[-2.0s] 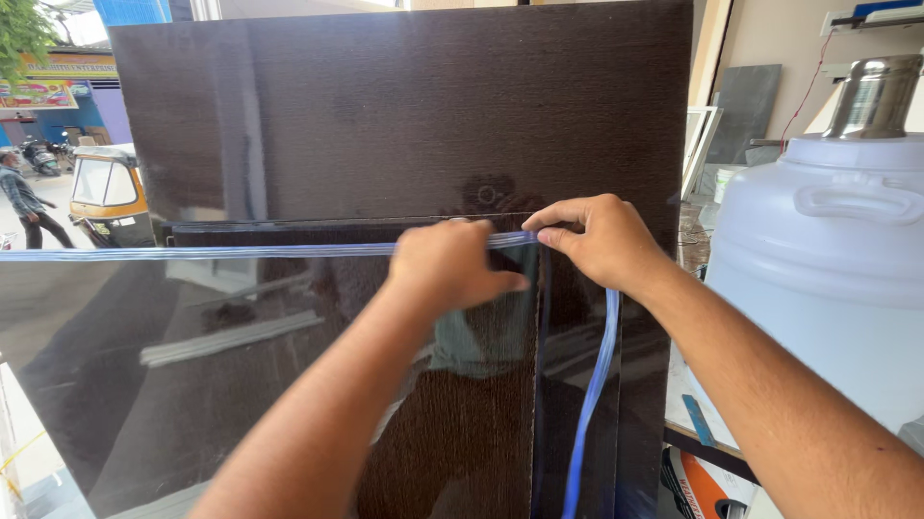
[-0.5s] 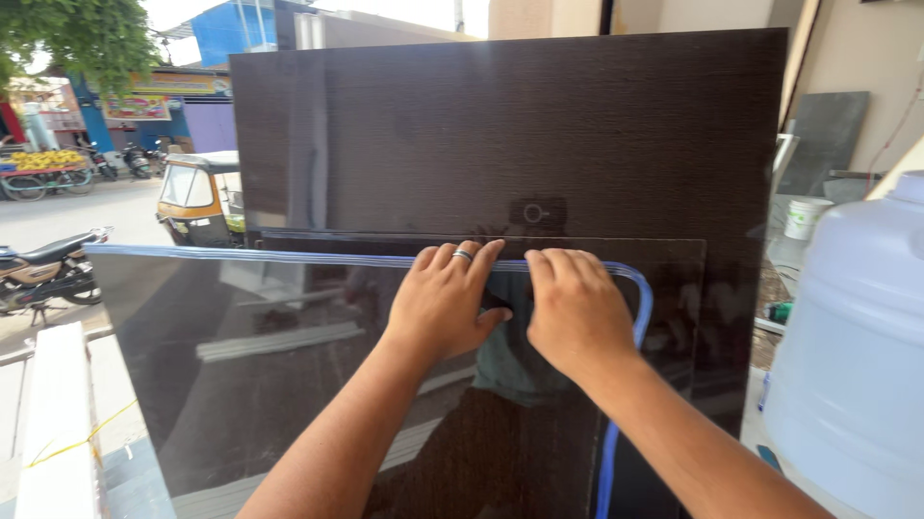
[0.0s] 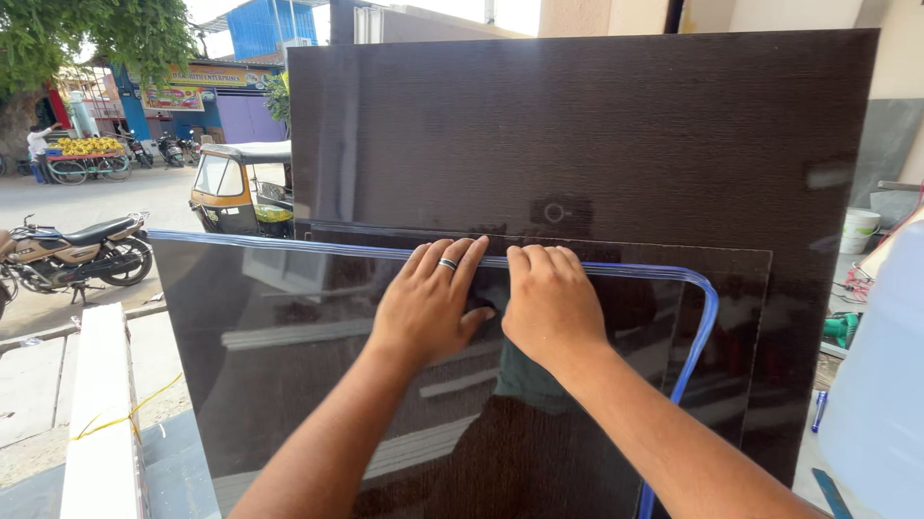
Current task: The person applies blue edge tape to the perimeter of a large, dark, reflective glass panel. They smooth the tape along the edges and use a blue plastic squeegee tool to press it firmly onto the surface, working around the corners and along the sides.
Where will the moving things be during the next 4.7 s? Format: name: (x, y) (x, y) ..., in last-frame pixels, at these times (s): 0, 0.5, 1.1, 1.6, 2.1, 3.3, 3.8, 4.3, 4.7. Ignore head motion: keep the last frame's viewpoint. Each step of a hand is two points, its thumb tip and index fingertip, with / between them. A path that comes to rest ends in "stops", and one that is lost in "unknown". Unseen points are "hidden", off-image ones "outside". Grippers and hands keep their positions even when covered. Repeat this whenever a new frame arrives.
dark glass panel: (411, 389) (430, 384) (437, 388) (428, 391) (428, 400) (386, 394) (441, 403) (417, 382) (409, 374)
blue edge tape strip: (696, 281) (706, 277) (707, 282) (710, 288) (711, 289) (691, 421) (705, 316) (693, 298) (700, 297)
flat blue blade tool: (830, 493) (830, 493) hidden hidden hidden hidden outside (817, 502) (745, 290)
left hand: (491, 309)/(471, 234) (449, 293)/(424, 231) (369, 285)/(328, 229) (319, 286)/(276, 232) (295, 282)/(254, 233) (575, 303)/(553, 263) (667, 299)/(657, 288) (653, 285)/(645, 273) (654, 279)/(653, 269)
right hand: (524, 288)/(518, 247) (483, 285)/(478, 242) (488, 292)/(478, 248) (490, 293)/(480, 254) (488, 291)/(479, 255) (631, 313)/(624, 266) (809, 495)/(822, 485) outside (747, 336)/(736, 323)

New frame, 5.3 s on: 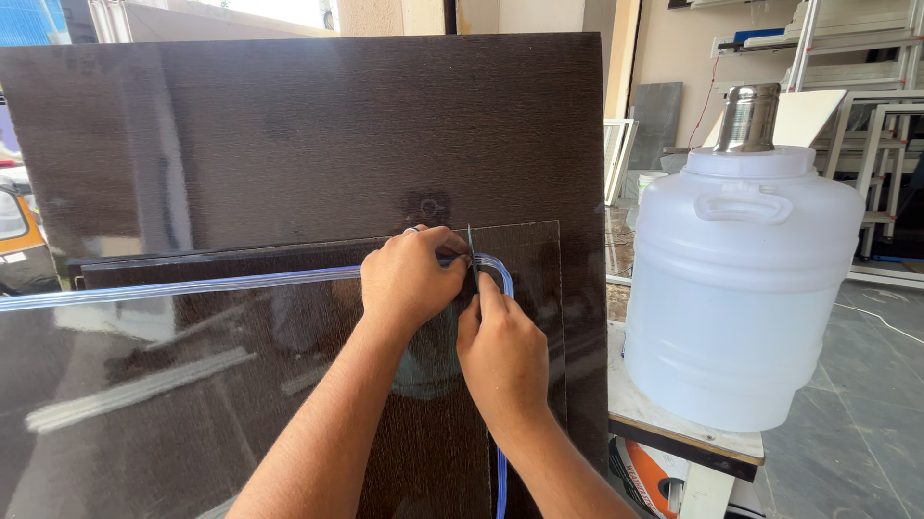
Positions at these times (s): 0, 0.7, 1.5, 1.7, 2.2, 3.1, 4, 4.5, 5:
dark glass panel: (231, 404) (223, 408) (206, 420) (213, 421) (213, 422) (207, 424) (205, 426) (218, 420) (210, 425)
blue edge tape strip: (501, 271) (498, 404) (497, 274) (499, 272) (487, 258) (500, 371) (496, 285) (496, 286) (497, 302)
flat blue blade tool: (472, 252) (470, 253) (492, 237) (497, 206) (494, 183) (478, 256) (475, 256) (471, 254) (467, 252)
right hand: (474, 302)/(487, 278) (472, 280)/(475, 277) (510, 257)/(508, 274) (512, 233)/(511, 237) (505, 213)/(506, 216) (481, 276)/(486, 278) (497, 263)/(509, 290) (491, 259)/(496, 287) (484, 260)/(500, 286)

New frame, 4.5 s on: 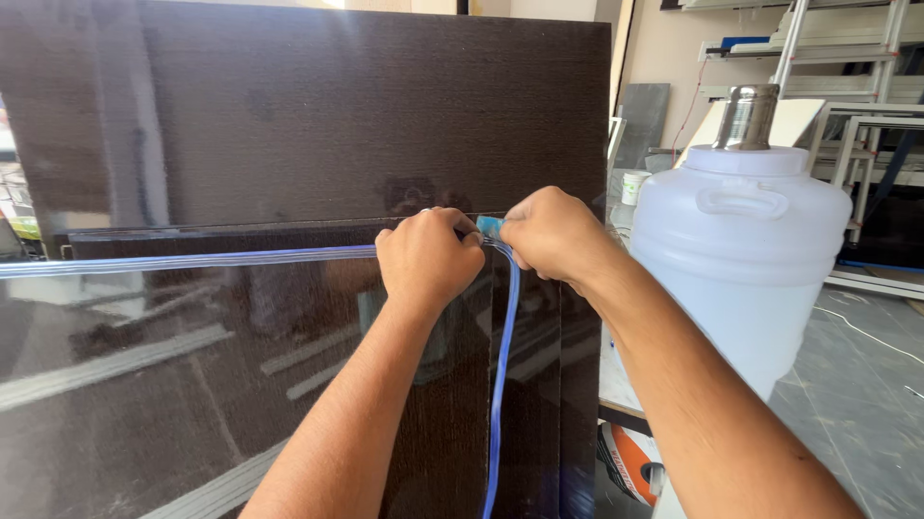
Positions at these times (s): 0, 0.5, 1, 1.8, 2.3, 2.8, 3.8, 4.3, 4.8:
blue edge tape strip: (513, 262) (514, 278) (512, 268) (510, 268) (507, 268) (508, 273) (500, 263) (504, 266) (498, 249)
flat blue blade tool: (492, 228) (485, 226) (489, 230) (477, 225) (485, 229) (477, 226) (541, 218) (522, 220) (507, 234)
left hand: (467, 242)/(467, 237) (466, 240)/(470, 236) (464, 243)/(469, 240) (475, 237)/(468, 237) (469, 238)/(464, 241) (472, 236)/(465, 237) (468, 274)/(467, 235) (460, 276)/(473, 224) (455, 280)/(471, 223)
right hand: (511, 234)/(517, 262) (503, 235)/(519, 262) (508, 237)/(518, 259) (498, 235)/(510, 252) (502, 235)/(504, 250) (499, 235)/(506, 253) (528, 257)/(524, 261) (513, 255)/(493, 271) (510, 249)/(509, 241)

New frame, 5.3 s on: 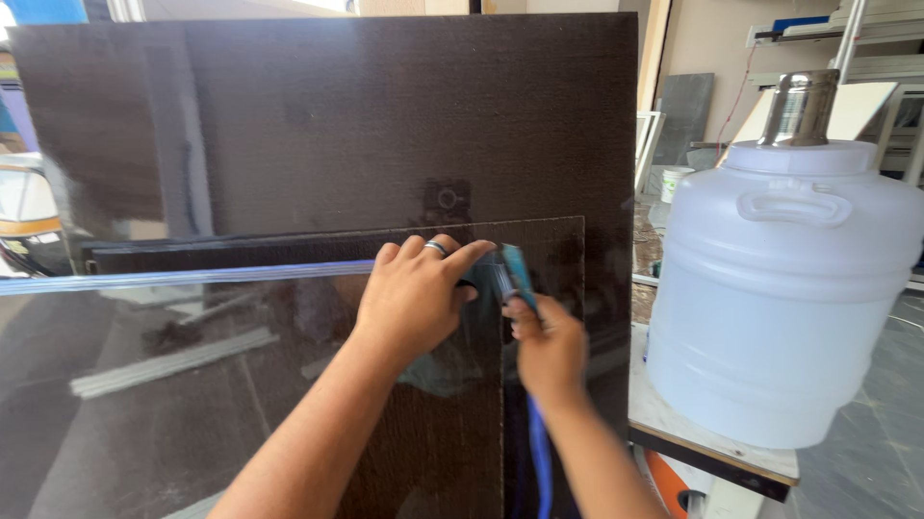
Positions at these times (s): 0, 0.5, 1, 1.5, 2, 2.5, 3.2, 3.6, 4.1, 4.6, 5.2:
dark glass panel: (245, 401) (271, 398) (292, 395) (246, 396) (239, 390) (231, 400) (241, 404) (250, 405) (253, 368) (253, 378) (268, 384)
blue edge tape strip: (504, 284) (502, 280) (507, 285) (497, 267) (476, 247) (452, 244) (493, 244) (497, 244) (499, 246) stops
flat blue blade tool: (520, 278) (601, 332) (661, 404) stops
left hand: (467, 296)/(481, 245) (509, 290)/(471, 240) (512, 300)/(474, 226) (453, 294)/(421, 240) (459, 288)/(431, 238) (426, 279)/(420, 232) (319, 281)/(304, 237) (281, 288)/(242, 242) (234, 302)/(177, 239) (212, 306)/(158, 241) (130, 316)/(60, 249)
right hand: (515, 300)/(510, 297) (602, 353)/(587, 358) (671, 420)/(691, 410) (511, 261)/(484, 259) (498, 265)/(473, 225) (489, 258)/(467, 240) (423, 264)/(417, 233) (399, 267)/(375, 233) (403, 277)/(380, 238) (400, 264)/(380, 239) (400, 265)/(385, 240)

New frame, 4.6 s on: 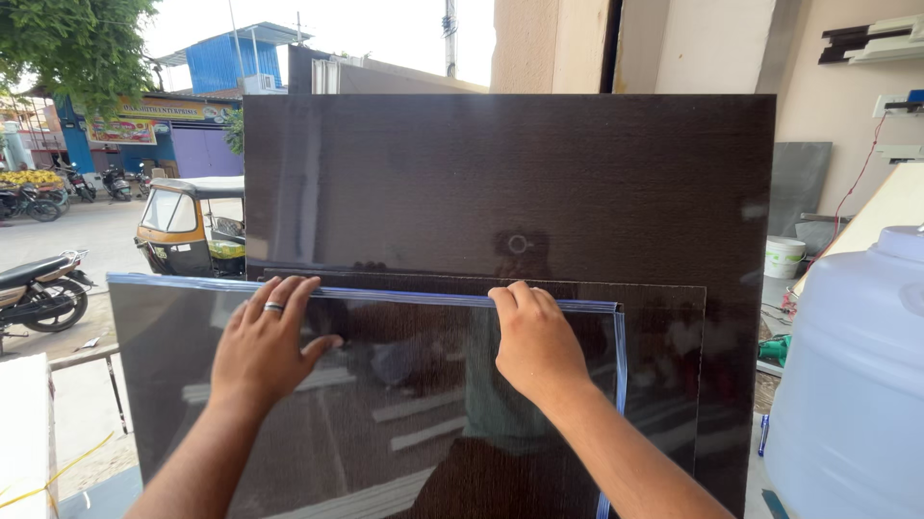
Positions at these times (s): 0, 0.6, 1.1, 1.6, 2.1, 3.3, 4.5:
dark glass panel: (368, 411) (378, 419) (375, 416) (354, 451) (370, 492) (444, 424) outside
blue edge tape strip: (618, 314) (621, 315) (622, 312) (526, 312) (639, 392) (782, 431) (485, 488)
left hand: (340, 338)/(308, 275) (273, 337)/(233, 274) (247, 332)/(191, 272) (418, 333)/(395, 297) (415, 345)/(389, 307) (274, 274)/(257, 265) (242, 506)/(212, 495)
right hand: (513, 320)/(496, 293) (514, 322)/(501, 296) (514, 322)/(500, 296) (540, 342)/(542, 302) outside (691, 295)/(699, 290) (439, 418)/(442, 414)

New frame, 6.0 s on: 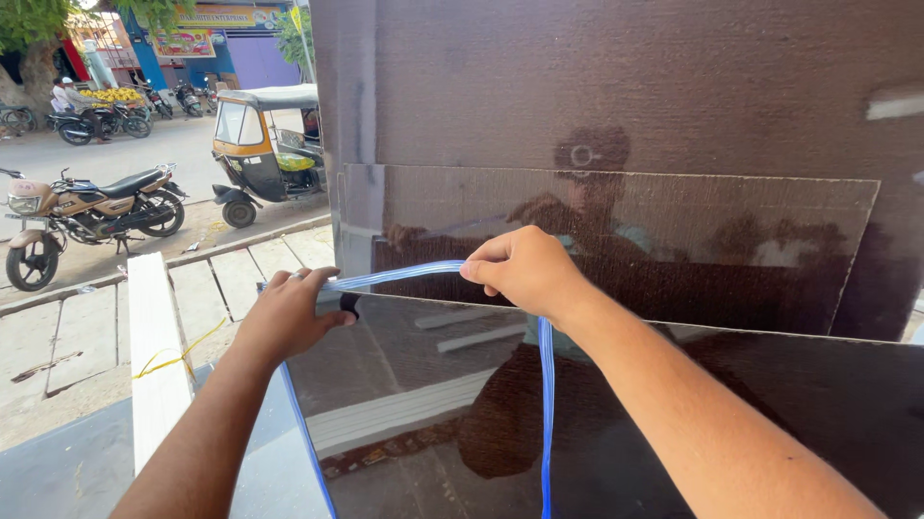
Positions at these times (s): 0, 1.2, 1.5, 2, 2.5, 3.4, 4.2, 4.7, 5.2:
dark glass panel: (592, 425) (573, 384) (573, 389) (569, 376) (577, 393) (563, 408) (543, 414) (534, 405) (538, 412)
blue edge tape strip: (448, 267) (445, 274) (447, 275) (455, 289) (486, 295) (521, 297) (600, 295) (594, 292) (600, 305)
left hand: (352, 320)/(332, 271) (384, 312)/(371, 253) (378, 316)/(360, 283) (442, 327)/(427, 274) (456, 332)/(432, 284) (491, 336)/(466, 299) (540, 357)/(507, 321) (540, 345)/(533, 266) (537, 348)/(525, 298)
right hand: (466, 271)/(468, 270) (465, 276)/(471, 279) (465, 275)/(472, 278) (473, 291)/(481, 295) (508, 296)/(523, 294) (541, 302)/(546, 294) (636, 299)/(646, 293) (626, 291)/(628, 285) (630, 306)/(628, 299)

